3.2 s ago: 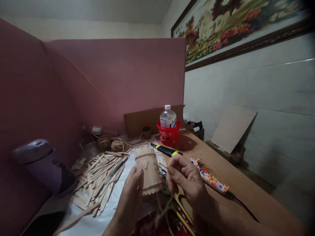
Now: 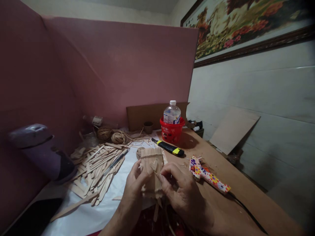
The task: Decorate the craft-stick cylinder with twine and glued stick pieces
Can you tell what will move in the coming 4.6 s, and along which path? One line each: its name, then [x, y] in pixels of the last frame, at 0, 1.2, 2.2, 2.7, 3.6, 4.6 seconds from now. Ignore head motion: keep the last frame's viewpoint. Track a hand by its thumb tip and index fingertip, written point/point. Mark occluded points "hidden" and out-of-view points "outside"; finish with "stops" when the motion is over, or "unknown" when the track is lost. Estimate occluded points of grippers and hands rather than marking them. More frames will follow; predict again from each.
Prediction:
left hand: [153, 166]/[151, 159] [151, 165]/[156, 161] [153, 167]/[157, 160] [152, 167]/[158, 160] [151, 167]/[157, 157] [153, 167]/[153, 163]
right hand: [163, 176]/[162, 182] [167, 165]/[166, 170] [169, 168]/[163, 171] [170, 169]/[163, 172] [170, 174]/[161, 172] [165, 183]/[155, 172]

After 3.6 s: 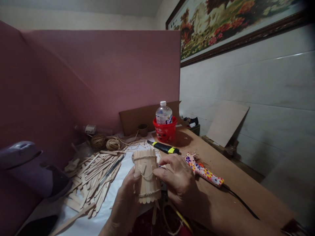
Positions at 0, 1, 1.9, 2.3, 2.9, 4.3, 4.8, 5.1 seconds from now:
craft-stick cylinder: [147, 176] [145, 174] [145, 172] [145, 174] [141, 170] [143, 175] stops
floral-patterned glue gun: [203, 172] [203, 172] [203, 172] [203, 172] [200, 170] [169, 178] stops
short piece of twine: [148, 180] [145, 176] [146, 175] [146, 178] [145, 172] hidden hidden hidden
left hand: [144, 171]/[150, 160] [146, 171]/[146, 167] [147, 172]/[144, 162] [147, 171]/[144, 164] [142, 168]/[140, 162] stops
right hand: [164, 176]/[154, 175] [158, 185]/[147, 176] [157, 185]/[147, 177] [157, 185]/[145, 178] [198, 174]/[194, 160] [168, 194]/[160, 190] [167, 193]/[159, 189] [167, 194]/[162, 193]

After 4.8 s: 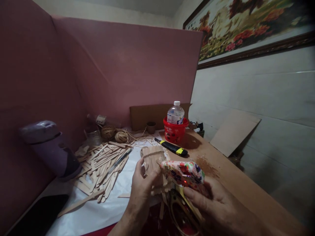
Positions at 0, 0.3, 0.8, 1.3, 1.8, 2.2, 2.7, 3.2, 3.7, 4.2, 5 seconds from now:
right hand: [184, 188]/[173, 183] [183, 188]/[175, 188] [181, 194]/[175, 194] [182, 194]/[172, 191] [183, 194]/[175, 192] [182, 194]/[174, 193] [183, 198]/[174, 192] [183, 195]/[175, 195] [182, 196]/[175, 196] [183, 193]/[174, 193] [185, 190]/[173, 184]

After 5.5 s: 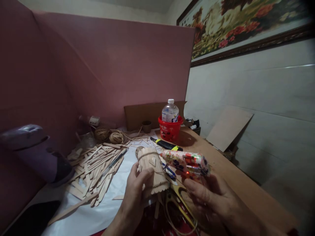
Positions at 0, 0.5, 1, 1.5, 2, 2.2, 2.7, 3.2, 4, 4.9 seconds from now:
floral-patterned glue gun: [188, 163] [204, 168] [211, 173] stops
left hand: [152, 168]/[150, 162] [152, 167]/[149, 163] [155, 168]/[150, 159] [158, 169]/[150, 157] [159, 167]/[151, 157] [158, 169]/[151, 158] [157, 168]/[152, 158] [156, 168]/[152, 159] [157, 169]/[154, 159] [146, 159]/[154, 158]
right hand: [184, 180]/[174, 174] [210, 169]/[201, 160] [171, 181]/[166, 183] [166, 174]/[165, 182] [165, 173]/[164, 181] [166, 175]/[163, 182] [165, 175]/[164, 181] [164, 174]/[161, 179] [165, 171]/[162, 175] [160, 179]/[165, 165]

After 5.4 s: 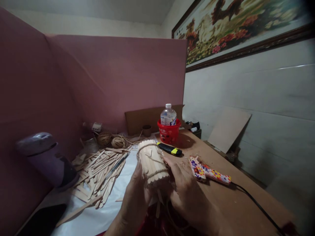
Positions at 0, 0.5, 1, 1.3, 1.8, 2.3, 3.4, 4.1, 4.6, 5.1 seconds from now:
craft-stick cylinder: [153, 163] [158, 164] [164, 158] [170, 151] [156, 149] [156, 160] [155, 167] [148, 165] stops
short piece of twine: [156, 161] [162, 169] [168, 161] [175, 154] [161, 152] [160, 163] [159, 170] [154, 169] [156, 172] [159, 167]
left hand: [143, 158]/[155, 154] [143, 164]/[148, 153] [140, 163]/[141, 174] [140, 159]/[143, 170] [141, 163]/[140, 165] [147, 162]/[142, 154] [153, 164]/[147, 155] stops
right hand: [170, 181]/[162, 159] [153, 182]/[155, 156] [161, 174]/[162, 154] [167, 164]/[168, 149] [153, 162]/[156, 149] [154, 175]/[156, 152] [153, 184]/[155, 156] [160, 167]/[158, 161] [158, 176]/[161, 179] [161, 165]/[164, 171]

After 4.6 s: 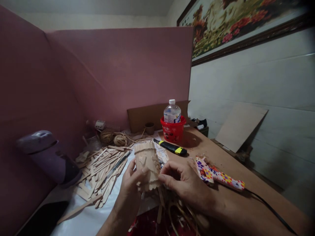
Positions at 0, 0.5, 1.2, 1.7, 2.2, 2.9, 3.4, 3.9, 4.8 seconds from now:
craft-stick cylinder: [147, 166] [149, 166] [155, 173] [154, 174] [155, 174] [153, 174] stops
short piece of twine: [156, 174] [159, 168] [164, 169] [162, 171] [161, 172] [160, 170] stops
left hand: [149, 166]/[148, 157] [151, 166]/[147, 156] [161, 175]/[153, 156] [160, 173]/[153, 157] [153, 164]/[153, 156] [158, 172]/[151, 158] stops
right hand: [158, 178]/[162, 181] [161, 167]/[165, 172] [166, 166]/[167, 172] [166, 167]/[166, 171] [164, 167]/[167, 173] [166, 167]/[166, 170] [166, 168]/[166, 172] [167, 171]/[162, 174] [167, 171]/[162, 171]

